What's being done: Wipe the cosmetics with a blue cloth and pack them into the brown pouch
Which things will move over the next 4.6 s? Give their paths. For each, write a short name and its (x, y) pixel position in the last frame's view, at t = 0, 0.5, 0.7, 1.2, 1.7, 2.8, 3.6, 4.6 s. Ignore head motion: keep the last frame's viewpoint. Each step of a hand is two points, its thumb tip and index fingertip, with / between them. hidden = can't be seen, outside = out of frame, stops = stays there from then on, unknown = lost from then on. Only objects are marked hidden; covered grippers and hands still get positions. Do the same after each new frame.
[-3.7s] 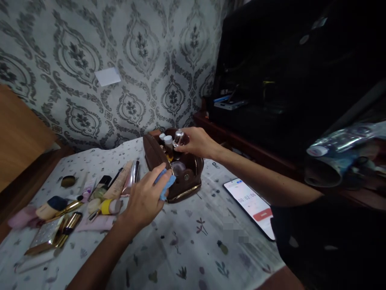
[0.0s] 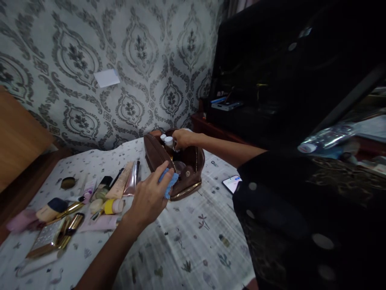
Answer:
blue cloth: (169, 182) (170, 183) (169, 185) (169, 185) (141, 203) (96, 205) (96, 173) (118, 205)
foundation bottle with black cap: (105, 184) (105, 184) (105, 184) (105, 184) (105, 184) (105, 184) (98, 177) (127, 205)
pink tube with silver cap: (100, 222) (100, 222) (100, 222) (100, 222) (100, 222) (85, 235) (75, 230) (75, 230)
left hand: (166, 184)/(173, 171) (165, 184)/(173, 171) (164, 186)/(172, 172) (164, 189)/(173, 173) (139, 207)/(145, 195) (95, 204)/(101, 197) (99, 174)/(96, 171) (119, 198)/(123, 185)
right hand: (178, 151)/(175, 146) (176, 143)/(174, 140) (180, 158)/(183, 161) (200, 188)/(192, 185) (187, 210)/(174, 197) (131, 208)/(126, 205) (132, 211)/(126, 211) (128, 209)/(128, 202)

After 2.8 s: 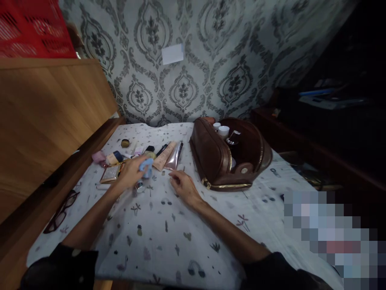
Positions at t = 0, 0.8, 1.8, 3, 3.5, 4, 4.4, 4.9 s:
blue cloth: (147, 166) (146, 142) (167, 172) (159, 171) (153, 171) (165, 176) (156, 169) (166, 175)
foundation bottle with black cap: (149, 151) (147, 146) (174, 175) (170, 182) (168, 181) (174, 185) (167, 183) (175, 185)
pink tube with silver cap: (139, 184) (134, 177) stops
left hand: (146, 165)/(150, 161) (148, 144)/(146, 141) (170, 166)/(173, 158) (164, 169)/(164, 160) (155, 163)/(157, 159) (170, 175)/(175, 167) (159, 166)/(161, 160) (170, 176)/(174, 163)
right hand: (172, 180)/(168, 176) (173, 182)/(167, 180) (178, 178)/(174, 173) (171, 183)/(169, 176) (168, 187)/(166, 176) (174, 181)/(172, 178) (167, 190)/(166, 181) (176, 179)/(175, 175)

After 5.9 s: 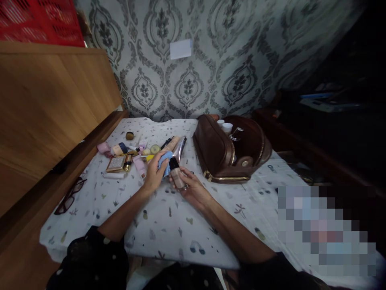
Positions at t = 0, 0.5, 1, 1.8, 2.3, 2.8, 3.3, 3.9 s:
blue cloth: (165, 161) (174, 167) (187, 185) (177, 172) (188, 184) (174, 170) (188, 182) (172, 167)
foundation bottle with black cap: (176, 173) (181, 171) (186, 164) (184, 173) (186, 166) (186, 178) (187, 164) (187, 173)
left hand: (168, 158)/(169, 154) (174, 167)/(180, 160) (187, 184)/(196, 179) (180, 171)/(182, 167) (189, 184)/(194, 180) (171, 164)/(173, 161) (190, 186)/(191, 175) (175, 166)/(175, 161)
right hand: (178, 173)/(176, 167) (184, 168)/(183, 165) (189, 164)/(186, 164) (185, 167)/(186, 168) (187, 163)/(187, 168) (183, 168)/(184, 167) (189, 163)/(188, 167) (186, 165)/(186, 166)

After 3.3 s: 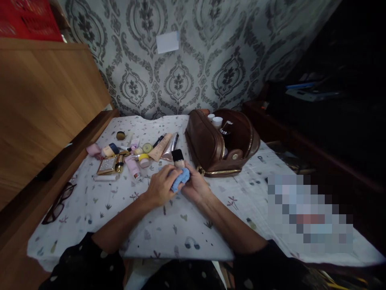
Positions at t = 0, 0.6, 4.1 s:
blue cloth: (180, 179) (163, 165) hidden
foundation bottle with black cap: (179, 161) (179, 170) (201, 179)
left hand: (182, 183)/(183, 171) (166, 164)/(166, 159) unknown
right hand: (181, 159)/(180, 164) (178, 162)/(177, 163) (193, 184)/(192, 170)

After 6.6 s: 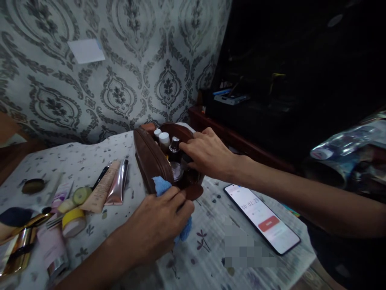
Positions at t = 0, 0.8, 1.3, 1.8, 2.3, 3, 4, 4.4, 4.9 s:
left hand: (166, 223)/(186, 213) (168, 224)/(186, 213) (167, 223)/(186, 213) (171, 225)/(187, 212) (173, 226)/(187, 210) (174, 222)/(187, 212) (171, 225)/(186, 211) (170, 222)/(185, 211) (170, 226)/(184, 211)
right hand: (189, 158)/(185, 152) (189, 162)/(188, 158) (188, 161)/(187, 164) (189, 166)/(189, 165) (190, 173)/(192, 173) (190, 171)/(191, 172) (192, 167)/(189, 169) (190, 167)/(190, 168) (192, 169)/(186, 166)

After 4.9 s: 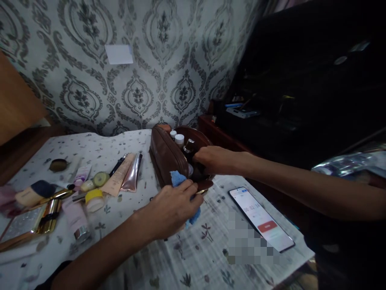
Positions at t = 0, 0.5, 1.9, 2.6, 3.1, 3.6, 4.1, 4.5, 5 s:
blue cloth: (184, 191) (184, 193) (188, 168) (185, 171) (184, 169) stops
left hand: (184, 212)/(197, 201) (182, 211)/(196, 203) (185, 168)/(181, 168) (180, 167)/(182, 167) (178, 167)/(179, 166) stops
right hand: (206, 168)/(199, 165) (203, 169)/(201, 164) (204, 165)/(199, 165) (203, 163)/(197, 163) (202, 161)/(199, 164) (199, 157)/(197, 161) (197, 155)/(195, 159) (196, 155)/(193, 158) (198, 157)/(186, 149)

